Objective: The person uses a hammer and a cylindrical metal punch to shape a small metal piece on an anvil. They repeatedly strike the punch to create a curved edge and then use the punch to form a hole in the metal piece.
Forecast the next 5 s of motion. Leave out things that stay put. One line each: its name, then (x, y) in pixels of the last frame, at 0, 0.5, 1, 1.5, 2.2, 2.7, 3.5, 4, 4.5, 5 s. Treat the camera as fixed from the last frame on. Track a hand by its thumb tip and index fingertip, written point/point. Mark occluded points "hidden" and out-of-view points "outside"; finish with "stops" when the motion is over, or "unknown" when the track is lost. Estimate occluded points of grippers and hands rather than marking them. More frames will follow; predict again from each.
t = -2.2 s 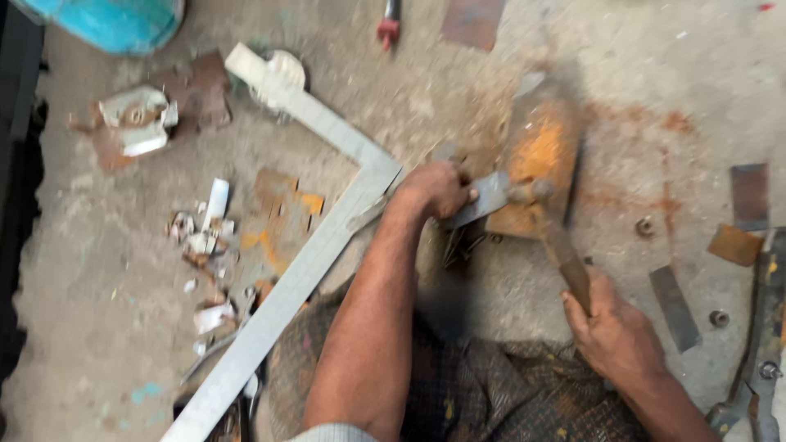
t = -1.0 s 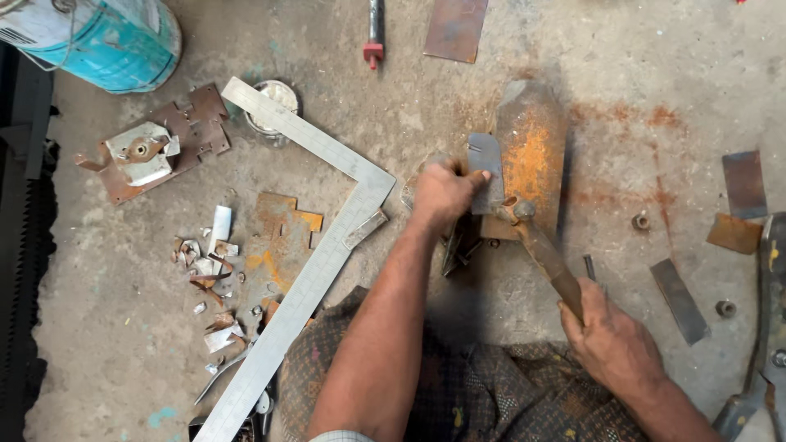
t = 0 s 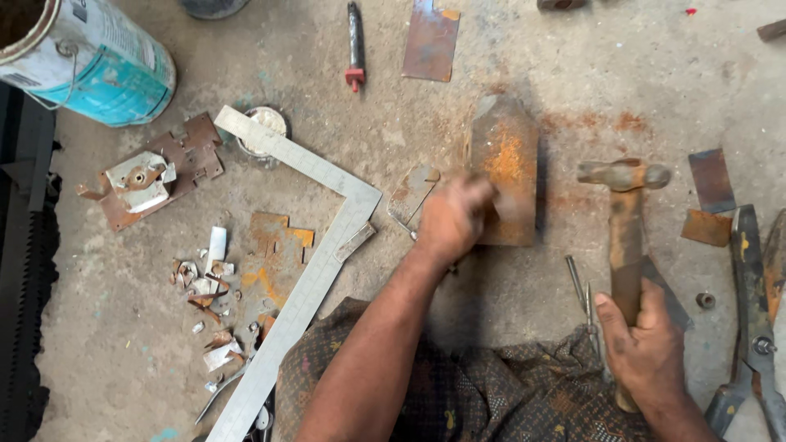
ball-peen hammer with wooden handle: (626, 252) (611, 251) (594, 246) (584, 235) (577, 260) (615, 244) (576, 242) (572, 269) (558, 277) (591, 232)
small slotted metal plate with rounded end: (481, 203) (498, 227) (503, 194) (505, 194) (502, 192) (482, 200) (489, 189) (493, 190) stops
left hand: (480, 202)/(492, 192) (504, 241)/(479, 200) (489, 210)/(495, 179) (473, 192)/(497, 177) (478, 200)/(474, 161) (482, 156)/(484, 155) (496, 183)/(467, 166) (499, 184)/(464, 164) (500, 186)/(466, 165) (512, 213)/(457, 174)
right hand: (599, 299)/(625, 283) (588, 296)/(608, 277) (586, 294)/(611, 263) (580, 280)/(604, 231) (580, 306)/(601, 264) (602, 287)/(630, 252) (576, 289)/(598, 246) (577, 315)/(589, 269) (565, 324)/(580, 274) (587, 284)/(612, 240)

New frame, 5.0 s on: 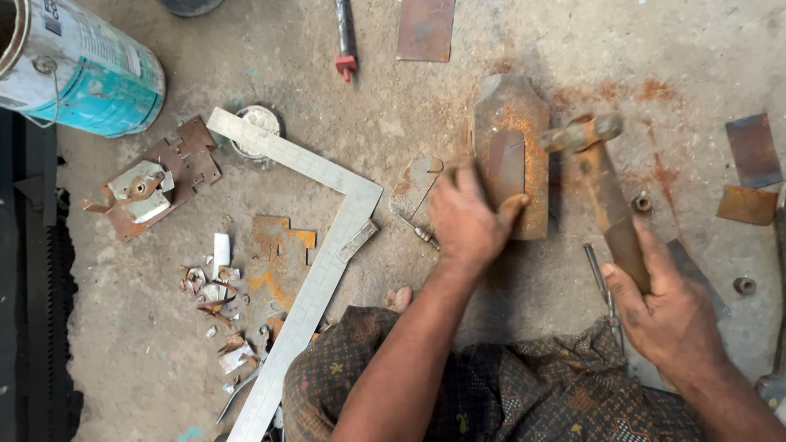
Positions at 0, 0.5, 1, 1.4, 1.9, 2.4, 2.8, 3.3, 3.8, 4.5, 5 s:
ball-peen hammer with wooden handle: (613, 215) (673, 239) (641, 241) (649, 256) (651, 249) (657, 257) (633, 270) (665, 282) (655, 270) (588, 247) (599, 270)
small slotted metal plate with rounded end: (507, 169) (525, 183) (534, 189) (540, 204) (535, 225) (533, 203) (534, 207) (534, 208) (513, 210) (499, 210) (505, 209)
left hand: (524, 198)/(463, 159) (516, 168)/(518, 127) (541, 203)/(548, 150) (540, 219)/(558, 192) (573, 212)/(547, 201) (570, 154)/(572, 123) (548, 152)/(562, 114) (549, 154)/(562, 113) (516, 154)/(499, 109) (497, 195)/(456, 192) (498, 190)/(460, 188)
right hand: (608, 272)/(637, 222) (656, 296)/(686, 256) (633, 301)/(662, 263) (635, 306)/(665, 269) (634, 308)/(660, 269) (652, 320)/(681, 279) (649, 328)/(670, 295) (652, 339)/(687, 336) (648, 319)/(673, 304) (603, 299)/(629, 283) (621, 325)/(650, 306)

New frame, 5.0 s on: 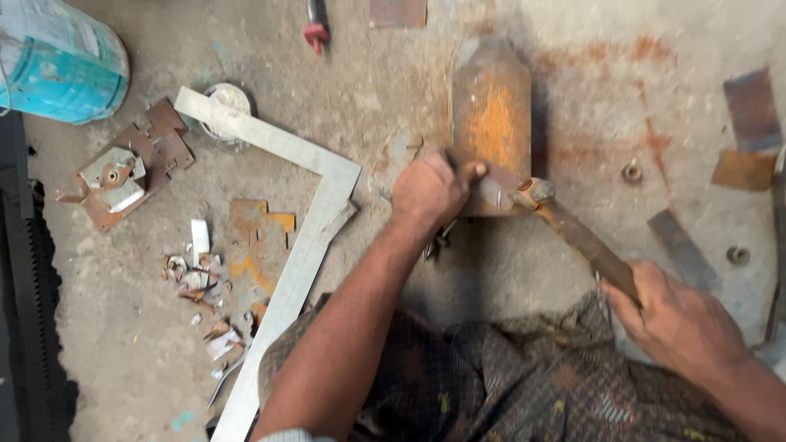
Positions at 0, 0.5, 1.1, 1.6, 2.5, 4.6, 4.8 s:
ball-peen hammer with wooden handle: (587, 243) (590, 244) (650, 230) (645, 228) (635, 225) (686, 361) (709, 293)
small slotted metal plate with rounded end: (490, 183) (489, 181) (496, 189) (517, 211) (510, 199) stops
left hand: (482, 163)/(444, 163) (485, 165)/(444, 167) (457, 224)/(480, 192) (518, 234)/(516, 160) (518, 224)/(443, 180) (331, 241)/(299, 220) (326, 234)/(306, 217)
right hand: (609, 298)/(639, 278) (608, 298)/(634, 287) (628, 270)/(624, 275) (624, 265)/(620, 265) (614, 265)/(612, 257) (724, 293)/(706, 290) (703, 273)/(695, 273)

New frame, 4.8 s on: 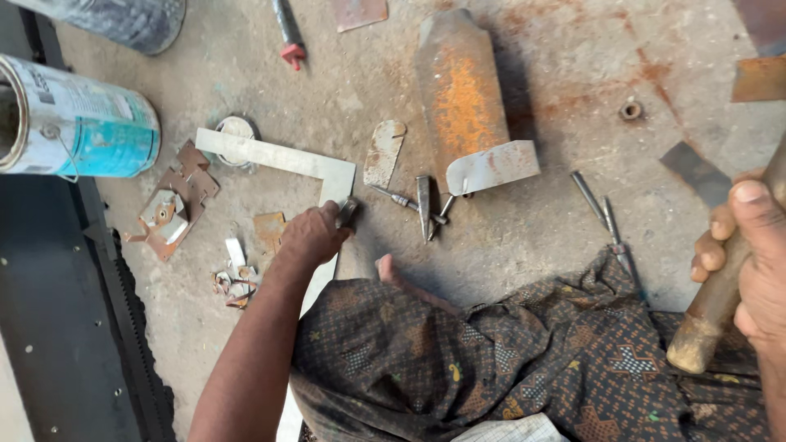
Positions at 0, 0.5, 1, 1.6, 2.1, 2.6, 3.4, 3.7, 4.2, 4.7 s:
ball-peen hammer with wooden handle: (755, 221) (597, 128) (605, 110) (745, 205) (668, 203) (633, 207) (668, 191) (734, 235) (700, 243) (753, 274)
small slotted metal plate with rounded end: (493, 167) (493, 167) (512, 153) (531, 144) stops
short thick steel punch: (346, 214) (439, 158) (466, 148) (482, 140) (487, 137) (487, 140) (493, 147) (489, 126) (507, 135) (523, 137)
left hand: (350, 231)/(330, 219) (452, 183)/(452, 166) (488, 163)/(495, 150) (509, 153)/(513, 141) (513, 151)/(517, 138) (512, 154)/(515, 138) (511, 154)/(506, 141) (506, 142)/(503, 135) (505, 149)/(500, 148) (511, 150)/(507, 145)
right hand: (742, 200)/(738, 201) (551, 186)/(574, 174) (563, 142)/(584, 124) (682, 283)/(713, 267) (673, 290)/(713, 213) (635, 277)/(659, 205) (685, 259)/(703, 185) (725, 313)/(779, 238) (685, 317)/(735, 239) (657, 272)/(704, 189)

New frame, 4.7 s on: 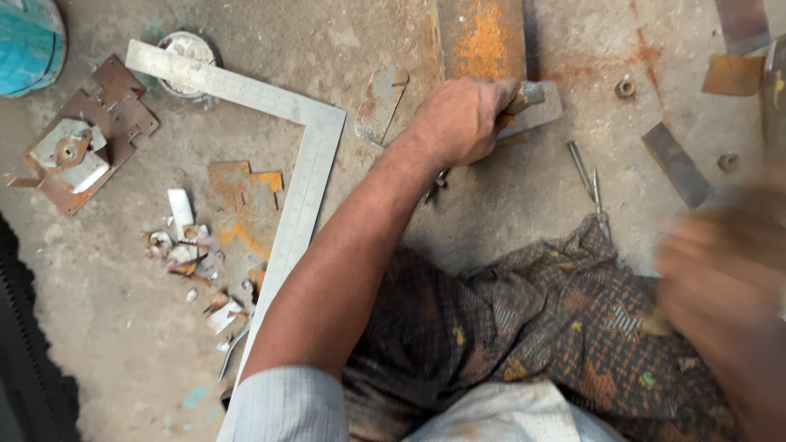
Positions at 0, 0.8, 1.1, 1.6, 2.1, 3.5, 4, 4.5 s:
ball-peen hammer with wooden handle: (731, 233) (605, 95) (686, 151) (626, 196) (611, 182) (662, 190) (750, 191) (577, 163)
small slotted metal plate with rounded end: (528, 112) (521, 128) (589, 183) (543, 229) (516, 217) (563, 203) (607, 221) (444, 116)
short thick steel punch: (521, 101) (442, 223) hidden hidden hidden (458, 236) stops
left hand: (504, 114)/(498, 110) (474, 194)/(456, 168) (533, 217)/(542, 169) (507, 247)/(502, 231) (479, 219)/(469, 214) (145, 211)/(142, 205) (354, 208)/(352, 198) (427, 126)/(431, 115)
right hand: (644, 234)/(695, 158) (563, 118)/(583, 103) (622, 172)/(641, 154) (574, 217)/(596, 196) (562, 210)/(581, 193) (601, 203)/(625, 190) (628, 223)/(666, 214) (538, 219)/(549, 202)

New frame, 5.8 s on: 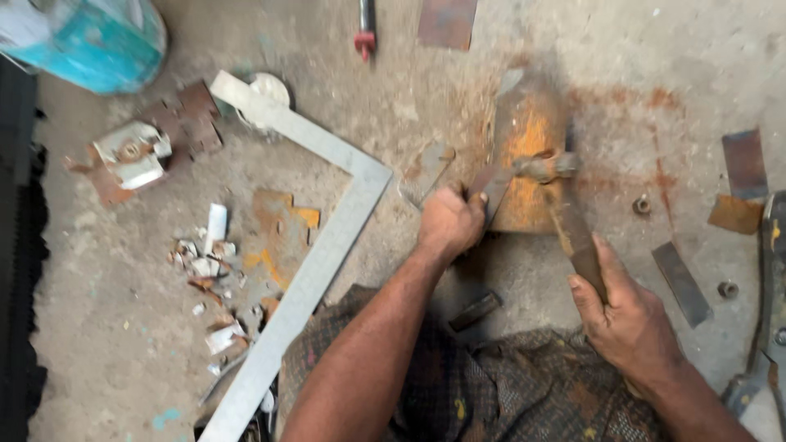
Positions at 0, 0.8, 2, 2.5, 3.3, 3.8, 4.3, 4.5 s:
ball-peen hammer with wooden handle: (575, 236) (567, 223) (593, 251) (577, 268) (640, 244) (615, 258) (639, 249) (597, 243)
small slotted metal plate with rounded end: (491, 193) (488, 188) (508, 177) (516, 173) (519, 205) (536, 175) (515, 189) (512, 192)
left hand: (483, 194)/(470, 198) (476, 201)/(461, 205) (503, 182)/(472, 167) (510, 182)/(470, 162) (524, 176)/(514, 126) (557, 151)/(568, 105) (529, 161)/(535, 108) (528, 166)/(519, 90)
right hand: (567, 278)/(589, 233) (555, 262)/(575, 214) (592, 305)/(614, 252) (587, 319)/(605, 270) (627, 284)/(662, 243) (608, 284)/(638, 251) (617, 280)/(657, 239) (592, 286)/(621, 240)

